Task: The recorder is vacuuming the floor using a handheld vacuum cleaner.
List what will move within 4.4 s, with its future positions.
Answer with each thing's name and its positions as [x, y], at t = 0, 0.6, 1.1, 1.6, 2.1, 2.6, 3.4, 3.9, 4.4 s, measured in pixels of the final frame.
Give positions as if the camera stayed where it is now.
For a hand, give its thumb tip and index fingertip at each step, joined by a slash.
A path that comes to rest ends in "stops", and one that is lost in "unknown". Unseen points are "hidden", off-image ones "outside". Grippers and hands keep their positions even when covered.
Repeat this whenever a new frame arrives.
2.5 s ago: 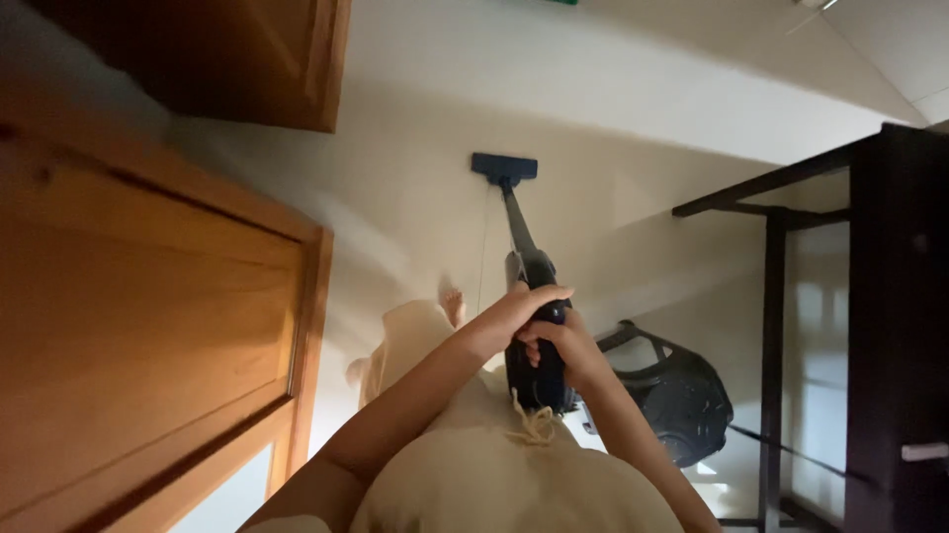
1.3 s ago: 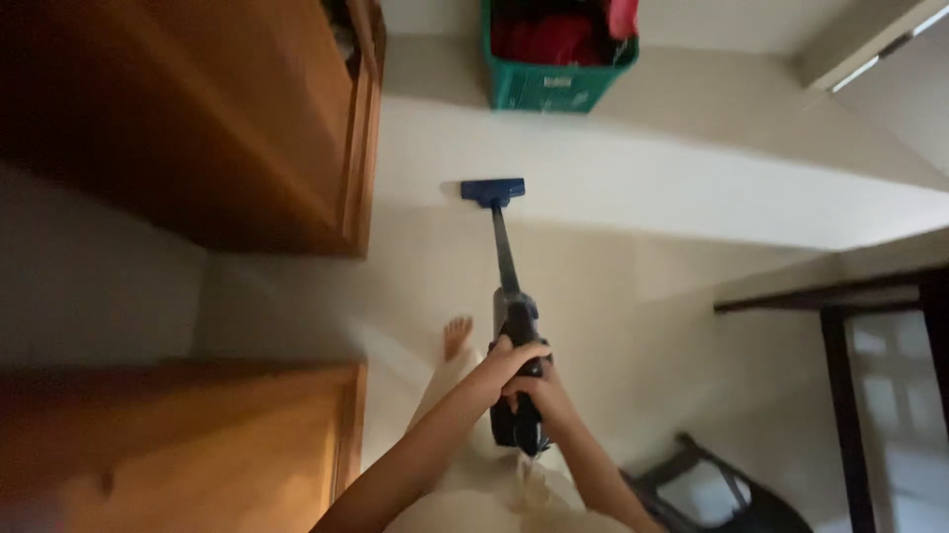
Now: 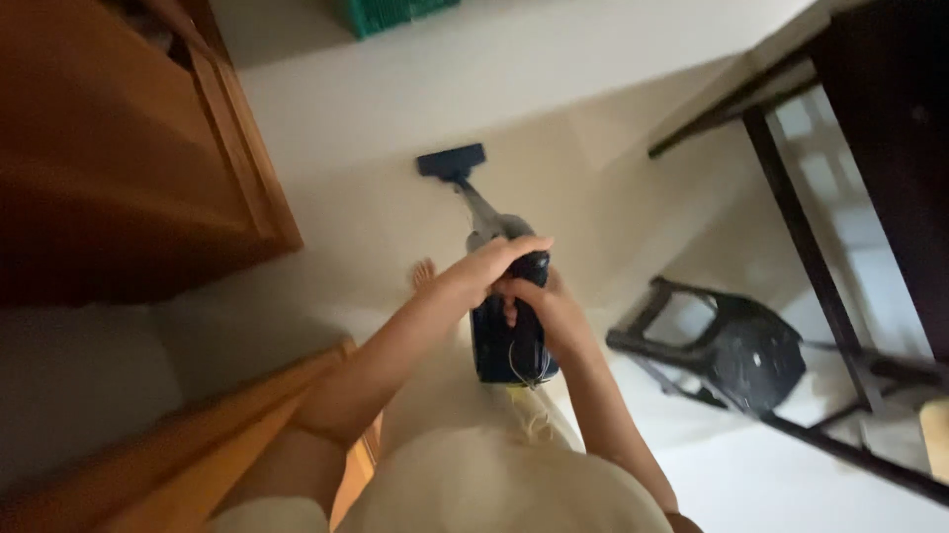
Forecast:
blue and gray stick vacuum cleaner: [504, 244] [629, 347] [629, 252] [626, 86] outside outside outside outside [727, 59]
left hand: [544, 237]/[538, 267] [671, 350]/[660, 373] [653, 269]/[647, 290] [654, 109]/[630, 137] [656, 0]/[646, 24] outside outside outside [766, 70]/[739, 115]
right hand: [505, 282]/[504, 285] [632, 396]/[634, 396] [627, 316]/[623, 314] [631, 150]/[631, 150] [645, 39]/[643, 41] outside outside outside [729, 102]/[721, 107]

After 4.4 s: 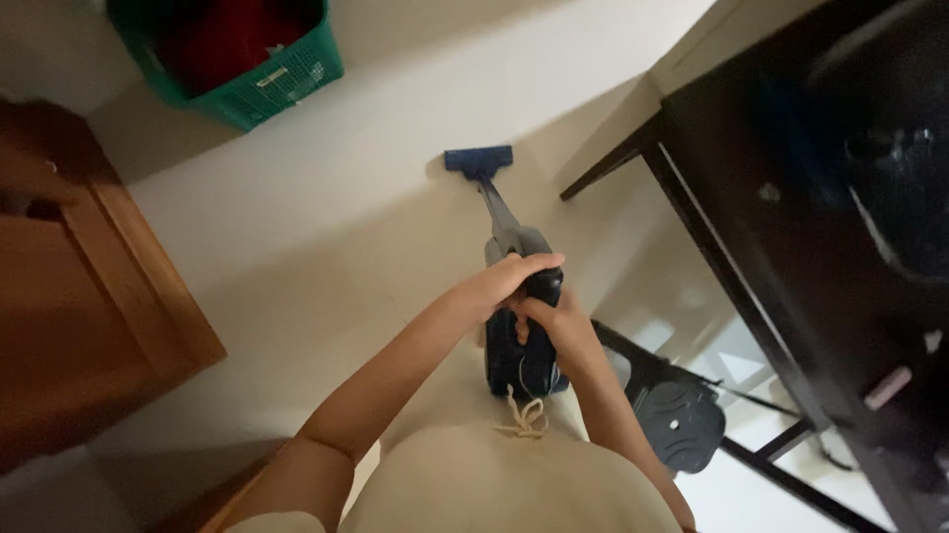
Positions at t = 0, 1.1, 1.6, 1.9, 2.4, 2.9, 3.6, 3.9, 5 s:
blue and gray stick vacuum cleaner: [516, 249] [467, 222] [544, 81] [534, 56] [333, 42] [328, 44] [526, 35] [551, 32] [253, 177]
left hand: [554, 258]/[545, 294] [474, 252]/[462, 246] [542, 115]/[527, 87] [533, 79]/[528, 60] [325, 47]/[357, 69] [308, 49]/[357, 62] [503, 41]/[524, 40] [529, 41]/[540, 36] [236, 177]/[278, 172]
right hand: [518, 303]/[515, 304] [424, 266]/[428, 260] [504, 128]/[508, 125] [488, 99]/[494, 98] [257, 46]/[274, 39] [248, 33]/[271, 33] [459, 55]/[469, 57] [481, 54]/[492, 56] [156, 206]/[170, 195]

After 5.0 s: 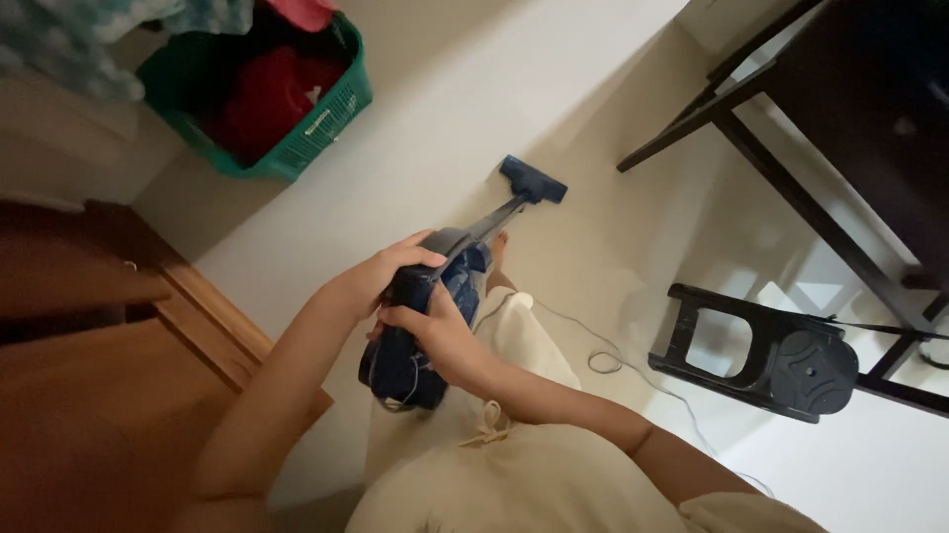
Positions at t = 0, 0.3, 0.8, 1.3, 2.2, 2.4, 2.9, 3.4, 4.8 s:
blue and gray stick vacuum cleaner: [449, 252] [484, 267] [574, 216] [636, 92] [724, 275] [702, 271] [612, 166] [567, 19] outside
left hand: [438, 257]/[442, 235] [475, 278]/[477, 269] [587, 228]/[574, 208] [655, 106]/[619, 104] [778, 270]/[688, 274] [758, 271]/[674, 273] [653, 170]/[591, 172] [603, 22]/[552, 37] outside
right hand: [387, 310]/[389, 294] [440, 334]/[438, 327] [571, 280]/[572, 280] [655, 155]/[656, 158] [788, 336]/[794, 338] [755, 331]/[758, 333] [638, 221]/[652, 227] [603, 70]/[613, 71] outside

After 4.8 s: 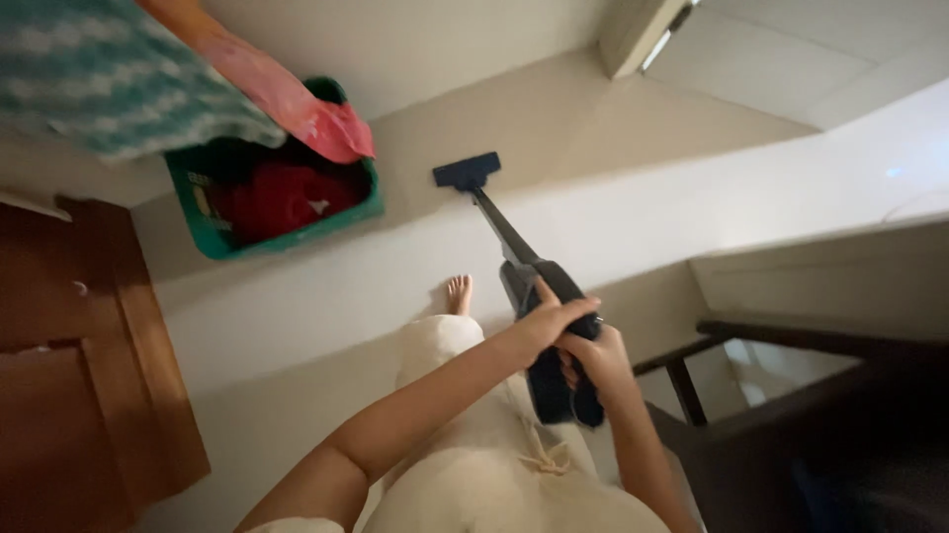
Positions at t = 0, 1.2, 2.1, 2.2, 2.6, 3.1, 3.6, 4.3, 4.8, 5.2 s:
blue and gray stick vacuum cleaner: [541, 284] [541, 221] [545, 248] [557, 276] [550, 313] [571, 230] [623, 162] [686, 143] [663, 230] [698, 186]
left hand: [591, 296]/[537, 280] [582, 250]/[537, 237] [594, 270]/[545, 245] [605, 301]/[553, 271] [581, 340]/[549, 300] [596, 255]/[569, 231] [647, 181]/[610, 176] [721, 159]/[671, 147] [689, 248]/[659, 229] [724, 196]/[684, 183]
right hand: [558, 338]/[567, 351] [549, 284]/[557, 297] [554, 294]/[557, 309] [559, 324]/[563, 340] [534, 360]/[532, 371] [558, 287]/[568, 301] [624, 216]/[633, 214] [686, 196]/[697, 205] [649, 278]/[660, 290] [692, 233]/[702, 243]

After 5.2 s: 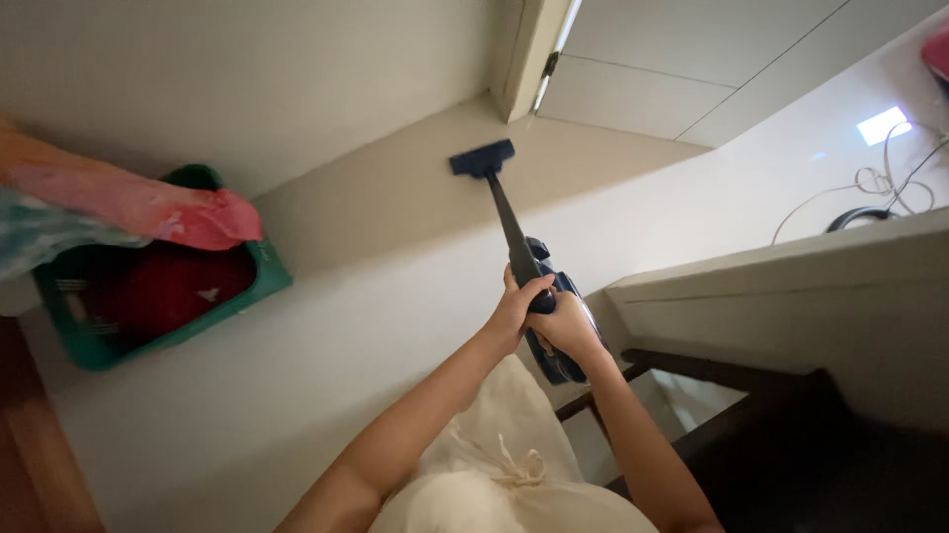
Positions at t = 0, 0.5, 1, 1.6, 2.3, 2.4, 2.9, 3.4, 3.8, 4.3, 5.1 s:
blue and gray stick vacuum cleaner: [528, 266] [547, 190] [532, 248] [395, 455] [417, 344] [435, 318] [497, 201] [484, 189] [365, 184] [338, 159] [569, 135]
left hand: [548, 277]/[524, 258] [570, 206]/[542, 195] [556, 269]/[522, 245] [415, 498]/[407, 432] [416, 385]/[422, 337] [433, 359]/[433, 310] [485, 232]/[497, 199] [484, 224]/[487, 191] [368, 223]/[394, 198] [324, 189]/[371, 178] [557, 153]/[567, 143]
right hand: [525, 317]/[536, 326] [551, 243]/[557, 240] [523, 301]/[533, 313] [355, 517]/outside [365, 386]/[366, 398] [383, 357]/[385, 366] [445, 232]/[442, 240] [444, 218]/[438, 225] [309, 188]/[309, 196] [274, 150]/[279, 157] [519, 136]/[514, 140]

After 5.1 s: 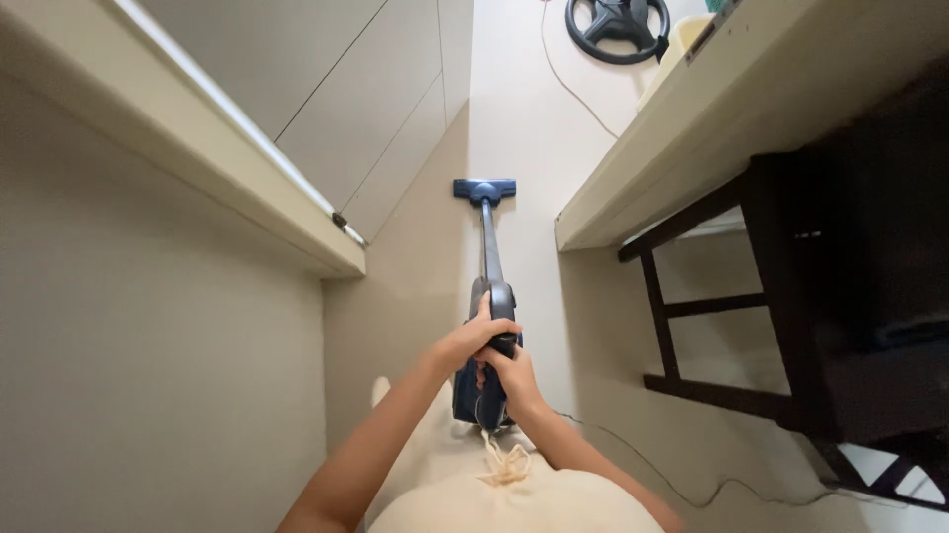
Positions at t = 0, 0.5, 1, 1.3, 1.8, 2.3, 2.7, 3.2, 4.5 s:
blue and gray stick vacuum cleaner: [494, 301] [480, 191] [473, 125] [468, 116] [503, 117] [467, 100] [507, 98] [563, 87] [458, 89]
white door with grooved lines: [341, 96] [341, 96] [341, 96] [341, 96] [341, 96] [341, 96] [341, 96] [341, 96] outside
left hand: [517, 328]/[486, 293] [499, 212]/[476, 193] [493, 136]/[479, 129] [485, 130]/[481, 138] [517, 137]/[513, 127] [468, 112]/[480, 119] [504, 115]/[510, 110] [562, 91]/[562, 93] [432, 77]/[404, 48]
right hand: [481, 353]/[480, 358] [464, 238]/[464, 243] [452, 152]/[450, 159] [431, 120]/[432, 126] [478, 133]/[477, 139] [421, 90]/[423, 97] [465, 93]/[469, 97] [526, 108]/[528, 110] [446, 127]/[449, 131]

